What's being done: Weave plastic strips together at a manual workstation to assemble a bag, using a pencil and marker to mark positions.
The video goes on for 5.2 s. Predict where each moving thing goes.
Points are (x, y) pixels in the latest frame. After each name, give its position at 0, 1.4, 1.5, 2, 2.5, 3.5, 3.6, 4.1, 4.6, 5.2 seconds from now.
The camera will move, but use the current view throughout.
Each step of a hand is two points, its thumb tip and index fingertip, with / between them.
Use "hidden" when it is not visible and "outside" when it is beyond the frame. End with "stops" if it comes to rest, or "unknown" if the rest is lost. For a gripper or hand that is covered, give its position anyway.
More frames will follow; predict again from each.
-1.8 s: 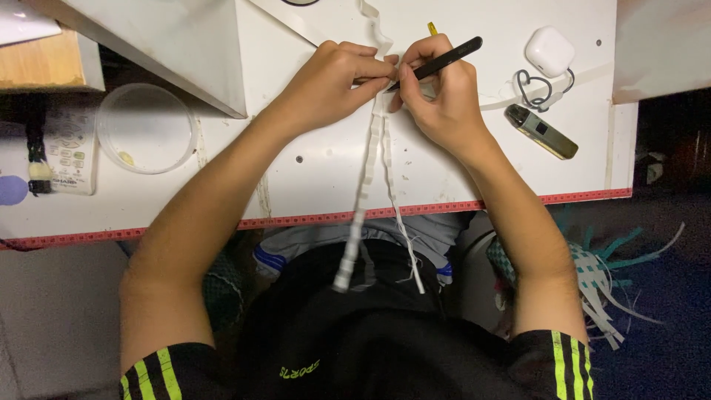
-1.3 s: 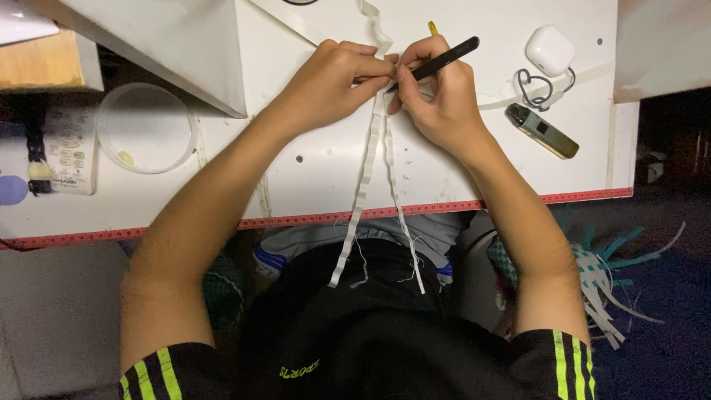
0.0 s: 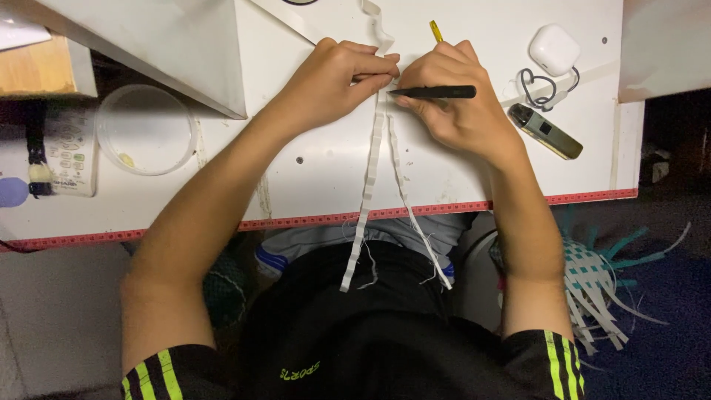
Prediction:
crinkled split white plastic strip: (379, 128) (377, 127) (384, 128) (391, 129) (384, 127) (389, 124) (388, 123) (391, 122) stops
black flat tweezers: (433, 92) (437, 95) (438, 92) (437, 94) (451, 79) (477, 43) (475, 48) (482, 61) stops
yellow pencil-like pointed tool: (437, 32) (437, 32) (437, 32) (437, 32) (437, 32) (437, 32) (437, 32) (427, 57) (419, 79) (421, 78)
left hand: (388, 78)/(396, 83) (386, 80)/(397, 82) (389, 78)/(396, 85) (387, 77)/(398, 83) (392, 80)/(390, 89) (389, 73)/(402, 66) (389, 75)/(399, 70) (387, 76)/(385, 76) (391, 79)/(398, 76) (383, 80)/(401, 66)
right hand: (396, 97)/(403, 94) (397, 99)/(402, 95) (399, 97)/(404, 94) (399, 95)/(405, 95) (409, 94)/(421, 81) (465, 30)/(474, 26) (446, 39)/(467, 34) (458, 43)/(469, 46) (403, 73)/(406, 84) (397, 83)/(408, 86)

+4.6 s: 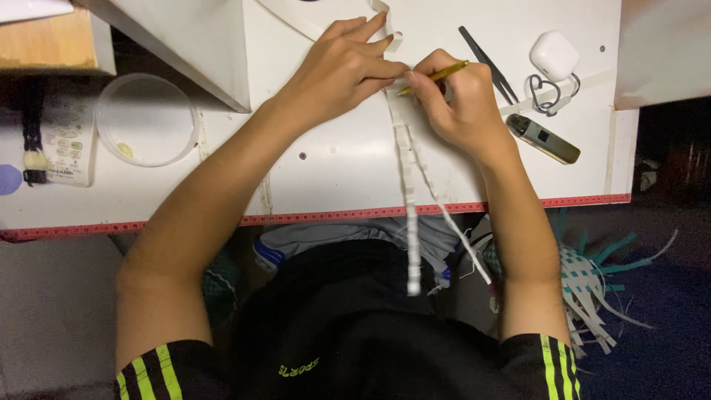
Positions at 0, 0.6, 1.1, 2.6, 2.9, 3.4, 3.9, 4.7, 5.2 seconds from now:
yellow pencil-like pointed tool: (437, 77) (436, 77) (434, 74) (434, 111) (436, 116) (435, 122) (428, 126) (430, 133) (432, 134)
left hand: (398, 79)/(404, 76) (390, 80)/(408, 67) (387, 85)/(408, 75) (397, 67)/(402, 78) (399, 67)/(402, 78) (397, 68)/(403, 79) (406, 64)/(403, 74) (399, 57)/(404, 68) (393, 46)/(406, 50)
right hand: (411, 73)/(414, 85) (405, 83)/(415, 87) (408, 79)/(416, 89) (414, 103)/(421, 109) (411, 100)/(418, 108) (411, 102)/(417, 112) (410, 106)/(417, 122) (414, 113)/(417, 128) (413, 116)/(418, 131)

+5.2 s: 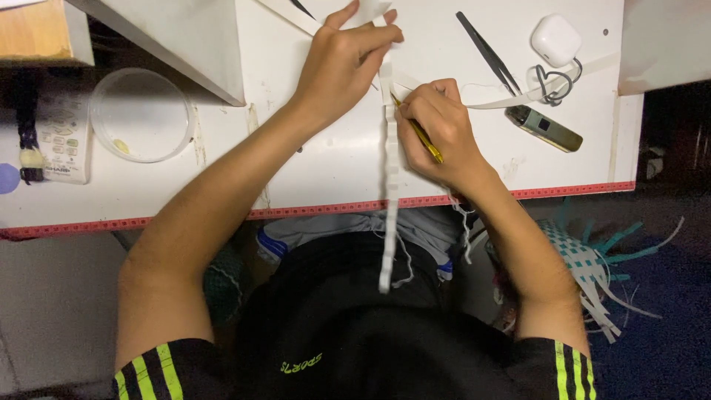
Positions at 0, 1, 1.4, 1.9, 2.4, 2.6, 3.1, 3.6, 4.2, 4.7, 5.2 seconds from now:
crinkled split white plastic strip: (391, 120) (395, 129) (394, 123) (391, 120) (391, 116) (400, 124) (396, 125) (371, 132) (379, 133) (380, 124) (369, 130)
yellow pencil-like pointed tool: (419, 130) (419, 126) (419, 122) (418, 125) (420, 125) (423, 124) (423, 124) (430, 107) (469, 35) (572, 31) (526, 40)
long smooth white plastic strip: (487, 106) (487, 106) (487, 106) (487, 106) (487, 106) (487, 106) (487, 106) (406, 78) (426, 53) (489, 23) (491, 44)
thin black fine-tipped tool: (302, 9) (302, 9) (302, 9) (302, 9) (302, 9) (302, 9) (302, 9) (302, 9) (302, 9) (302, 9) (315, 27)
left hand: (383, 39)/(397, 42) (389, 65)/(397, 72) (380, 58)/(394, 64) (375, 36)/(395, 35) (391, 50)/(398, 36) (396, 64)/(395, 58) (395, 71)/(394, 60) (399, 75)/(400, 77) (399, 79)/(408, 68) (398, 60)/(409, 41) (394, 57)/(401, 67)
right hand: (405, 110)/(410, 126) (402, 107)/(407, 121) (402, 103)/(411, 118) (403, 108)/(409, 122) (403, 108)/(411, 122) (405, 105)/(414, 120) (407, 105)/(406, 111) (419, 91)/(414, 90) (447, 63)/(442, 26) (535, 50)/(547, 46) unknown

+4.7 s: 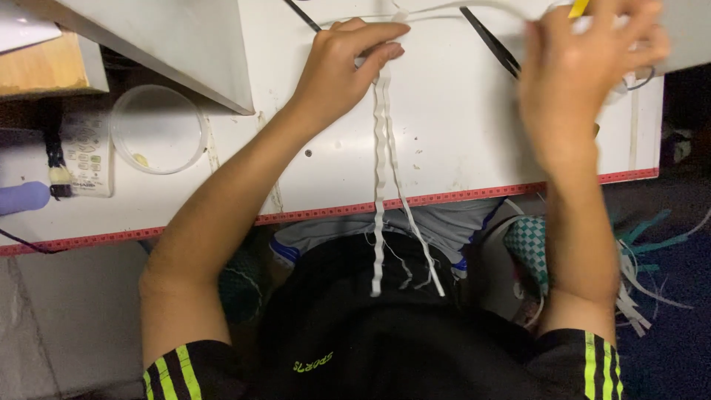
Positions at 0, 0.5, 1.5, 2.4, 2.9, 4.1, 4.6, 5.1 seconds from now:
crinkled split white plastic strip: (382, 117) (371, 124) (397, 112) (417, 106) (408, 105) (380, 104) (381, 105) (384, 109)
yellow pencil-like pointed tool: (579, 8) (529, 21) (430, 46) (425, 48) (415, 54) hidden hidden outside
long smooth white plastic strip: (489, 6) (482, 27) (467, 79) stops
thin black fine-tipped tool: (308, 19) (308, 21) (289, 12) stops
left hand: (397, 51)/(407, 30) (392, 48)/(400, 58) (398, 60)/(372, 63) (404, 52)/(401, 51) (393, 42)/(378, 10) (382, 64)/(370, 42) (382, 67)/(373, 44) (384, 68)/(368, 49)

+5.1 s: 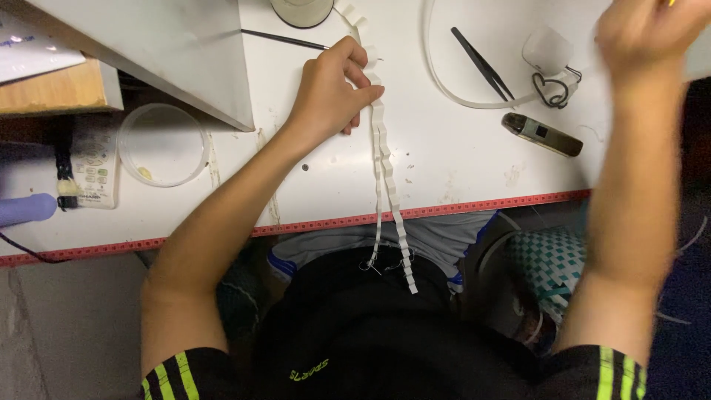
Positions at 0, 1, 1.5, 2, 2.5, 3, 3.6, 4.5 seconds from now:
crinkled split white plastic strip: (379, 128) (379, 133) (383, 134) (382, 133) (383, 134) (383, 134) (384, 134) (397, 111)
yellow pencil-like pointed tool: (671, 3) (406, 135) (404, 145) (404, 142) (402, 146) (400, 146) (405, 146) (417, 126)
left hand: (379, 90)/(364, 73) (379, 89)/(359, 74) (373, 87)/(353, 73) (370, 88)/(353, 73) (372, 88)/(355, 71) (369, 85)/(357, 69) (368, 79)/(356, 63) (391, 69)/(375, 72)
right hand: (635, 6)/outside (393, 126)/(396, 131) (394, 134)/(397, 141) (395, 131)/(398, 140) (392, 133)/(401, 148) (393, 135)/(403, 154) (397, 140)/(405, 155) (425, 131)/(402, 105)

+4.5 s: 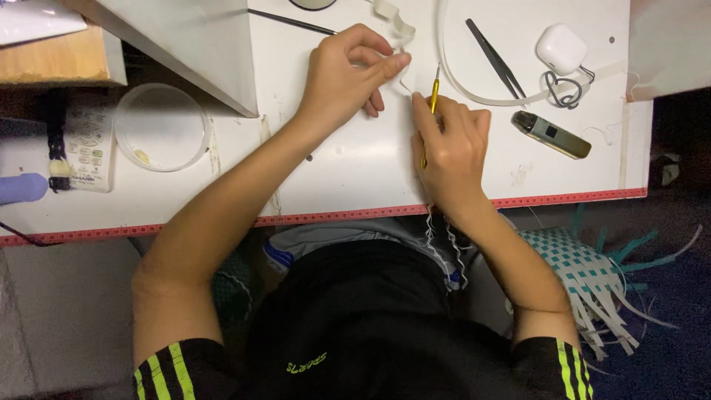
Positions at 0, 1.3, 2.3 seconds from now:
crinkled split white plastic strip: (411, 100) (395, 132) (393, 129)
yellow pencil-like pointed tool: (430, 117) (449, 112) (429, 117)
left hand: (409, 56)/(391, 58) (405, 79)/(397, 87) (405, 76)/(403, 70)
right hand: (437, 123)/(417, 95) (433, 105)/(418, 98) (418, 111)/(411, 101)

